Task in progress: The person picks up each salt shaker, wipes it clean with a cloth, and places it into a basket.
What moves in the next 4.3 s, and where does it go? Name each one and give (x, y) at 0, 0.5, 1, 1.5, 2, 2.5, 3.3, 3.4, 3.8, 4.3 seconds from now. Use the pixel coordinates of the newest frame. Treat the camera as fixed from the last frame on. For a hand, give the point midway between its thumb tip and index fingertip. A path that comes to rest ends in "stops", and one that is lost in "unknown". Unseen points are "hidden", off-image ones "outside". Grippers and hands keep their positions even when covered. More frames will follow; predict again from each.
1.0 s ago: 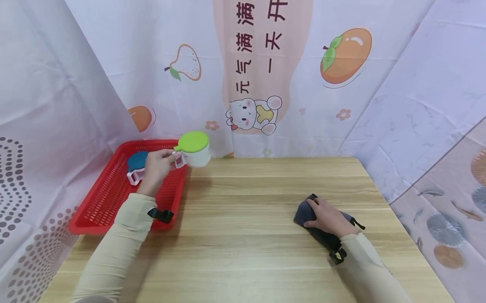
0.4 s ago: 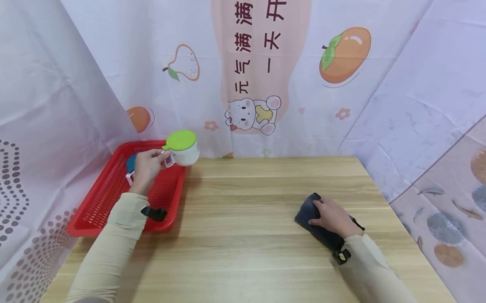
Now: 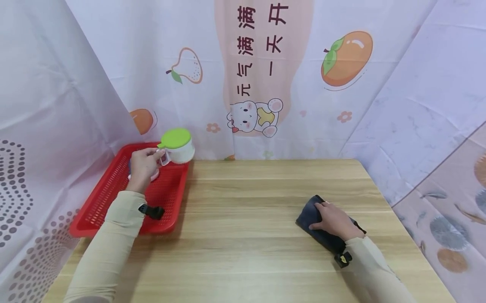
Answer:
white salt shaker with green lid: (178, 146) (169, 144) (165, 148) (166, 152) (169, 156) (171, 161) (172, 164) stops
left hand: (159, 149) (149, 148) (147, 152) (148, 156) (152, 159) (154, 164) (158, 168) (158, 168) (159, 171) (158, 173)

